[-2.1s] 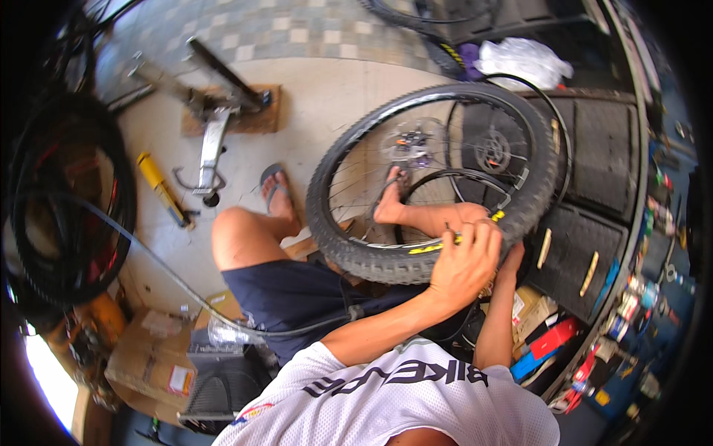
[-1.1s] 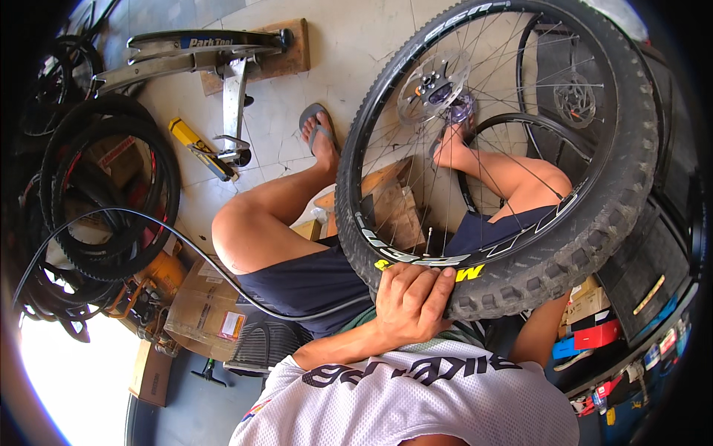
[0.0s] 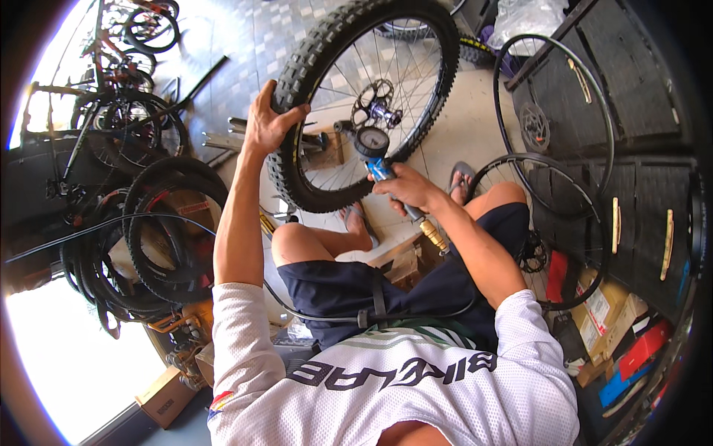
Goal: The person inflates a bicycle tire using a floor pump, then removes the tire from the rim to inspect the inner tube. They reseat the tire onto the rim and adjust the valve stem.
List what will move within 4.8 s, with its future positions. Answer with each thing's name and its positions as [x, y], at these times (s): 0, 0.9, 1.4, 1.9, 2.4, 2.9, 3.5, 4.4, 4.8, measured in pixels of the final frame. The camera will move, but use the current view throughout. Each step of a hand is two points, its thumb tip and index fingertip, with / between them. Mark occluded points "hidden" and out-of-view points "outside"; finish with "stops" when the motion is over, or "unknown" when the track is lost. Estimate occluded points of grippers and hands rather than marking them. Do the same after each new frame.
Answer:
blue tire inflator with gauge and hose: [387, 178] [359, 166] [360, 167] [362, 167] [362, 168] [361, 167] [365, 173] [361, 177] [357, 177]
left hand: [306, 108]/[282, 92] [309, 102]/[284, 86] [307, 107]/[286, 91] [308, 105]/[285, 92] [308, 105]/[287, 93] [309, 106]/[285, 94] [316, 107]/[294, 92] [276, 105]/[313, 106] [272, 103]/[312, 105]
right hand: [375, 189]/[370, 181] [351, 180]/[345, 173] [350, 182]/[349, 177] [356, 182]/[355, 174] [356, 184]/[354, 175] [357, 184]/[358, 177] [359, 188]/[358, 180] [352, 191]/[350, 192] [344, 189]/[347, 192]

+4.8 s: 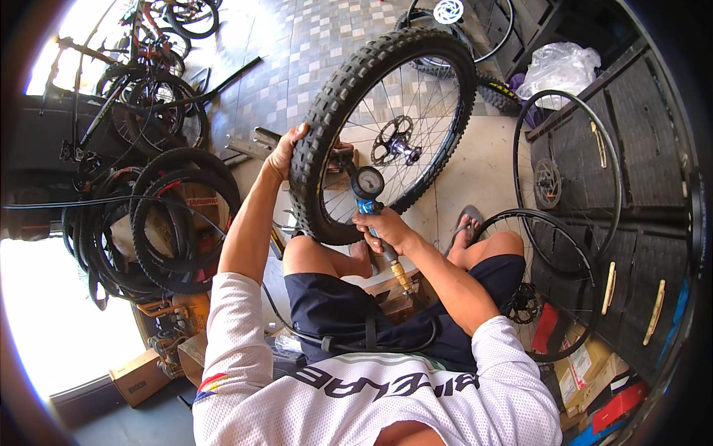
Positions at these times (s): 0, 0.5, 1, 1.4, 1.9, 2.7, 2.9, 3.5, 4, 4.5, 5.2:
mountain bike wheel with knobby tire: [383, 136] [383, 137] [383, 136] [386, 136] [385, 136] [387, 138] [385, 136] [391, 137] [395, 137] [427, 189] [442, 223]
blue tire inflator with gauge and hose: [369, 209] [366, 210] [366, 211] [366, 211] [366, 211] [367, 213] [365, 211] [370, 211] [398, 203] [456, 203] [524, 204]
left hand: [300, 123]/[337, 131] [300, 124]/[336, 131] [299, 125]/[335, 134] [293, 125]/[328, 137] [294, 124]/[328, 139] [301, 126]/[332, 135] [299, 125]/[331, 132] [338, 141]/[319, 120] [354, 137]/[324, 114] [444, 279]/[431, 219] [423, 312]/[431, 288]
right hand: [355, 218]/[357, 221] [352, 220]/[355, 222] [351, 221]/[352, 222] [351, 221]/[353, 224] [351, 220]/[357, 227] [351, 222]/[353, 225] [350, 220]/[352, 224] [355, 220]/[358, 225] [383, 209]/[383, 214] [539, 192]/[532, 194] [523, 192]/[513, 191]

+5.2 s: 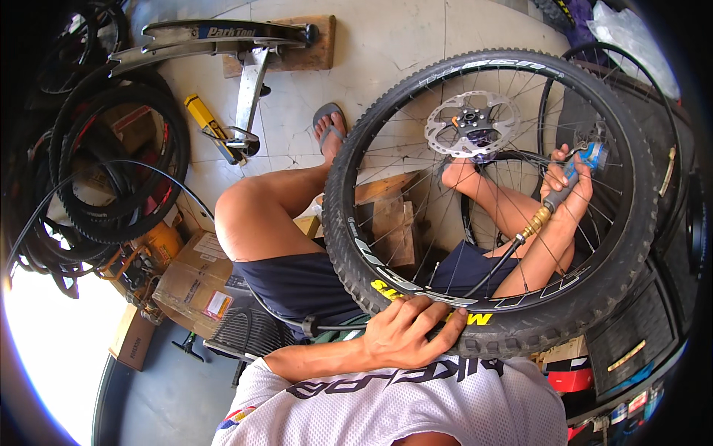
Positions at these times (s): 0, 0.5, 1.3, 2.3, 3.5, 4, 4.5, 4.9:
mountain bike wheel with knobby tire: [488, 195] [517, 180] [542, 48] [583, 164] [536, 60] [567, 86] [588, 139] [592, 185]
blue tire inflator with gauge and hose: [573, 173] [569, 167] [440, 122] hidden [206, 325] [221, 218] [229, 205] hidden
left hand: [444, 327]/[463, 309] [438, 338]/[453, 297] unknown
right hand: [577, 159]/[565, 148] [572, 155]/[564, 147] [431, 114]/[425, 119] [567, 164]/[659, 181] unknown

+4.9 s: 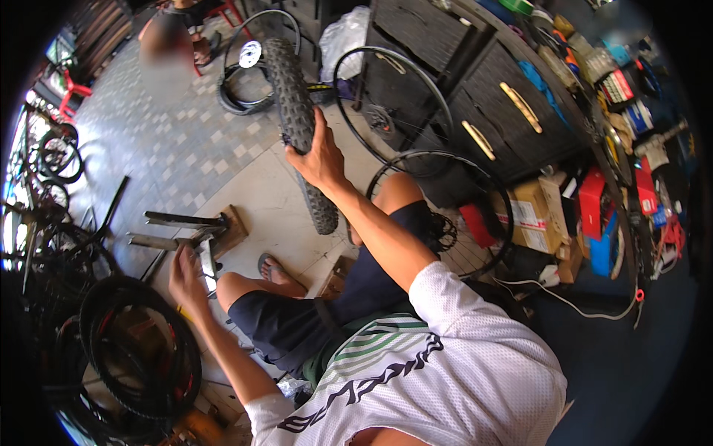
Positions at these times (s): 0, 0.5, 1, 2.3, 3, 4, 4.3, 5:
mountain bike wheel with knobby tire: [299, 134] [263, 152] [259, 155] [259, 159] [255, 150] stops
left hand: [184, 255]/[184, 245] [235, 160]/[208, 160] [231, 185]/[202, 182] [236, 200]/[207, 196] [234, 190]/[205, 185] [237, 195]/[208, 191] stops
right hand: [289, 153]/[322, 109] [282, 199]/[281, 192] [266, 189]/[265, 191] [240, 188]/[237, 193] [237, 183]/[236, 186] stops

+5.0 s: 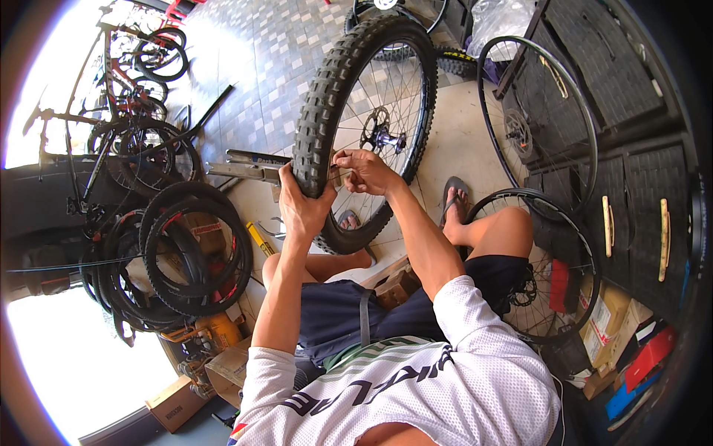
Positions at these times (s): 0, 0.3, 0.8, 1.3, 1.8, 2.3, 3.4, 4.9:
left hand: [328, 181]/[296, 165] [329, 182]/[297, 165] [330, 182]/[298, 166] [332, 189]/[299, 170] [322, 127]/[293, 124] [321, 127]/[297, 123] [315, 140]/[313, 126] [311, 141]/[289, 132]
right hand: [339, 155]/[334, 164] [340, 158]/[334, 165] [338, 161]/[337, 167] [336, 161]/[335, 172] [333, 165]/[330, 165] [328, 170]/[328, 170] [329, 166]/[324, 169] [311, 183]/[305, 177]

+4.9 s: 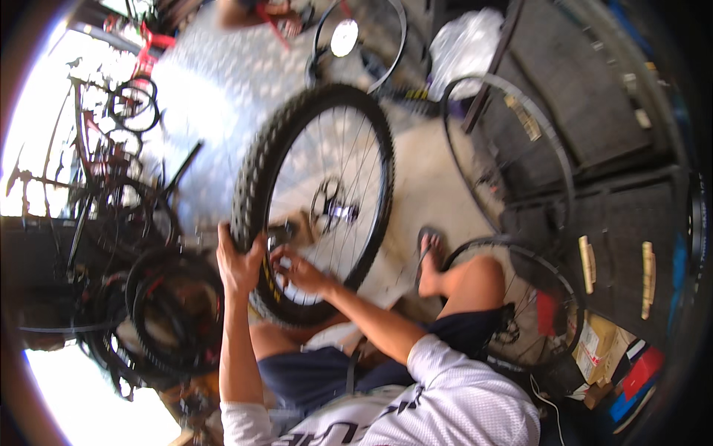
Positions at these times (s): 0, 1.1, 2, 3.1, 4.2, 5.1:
mountain bike wheel with knobby tire: [316, 205] [328, 216] [311, 260] [301, 290] [331, 240] [307, 252]
left hand: [261, 234]/[240, 225] [294, 193]/[261, 193] [289, 239]/[245, 219] [277, 286]/[290, 275] [287, 249]/[245, 227] [267, 262]/[230, 242]

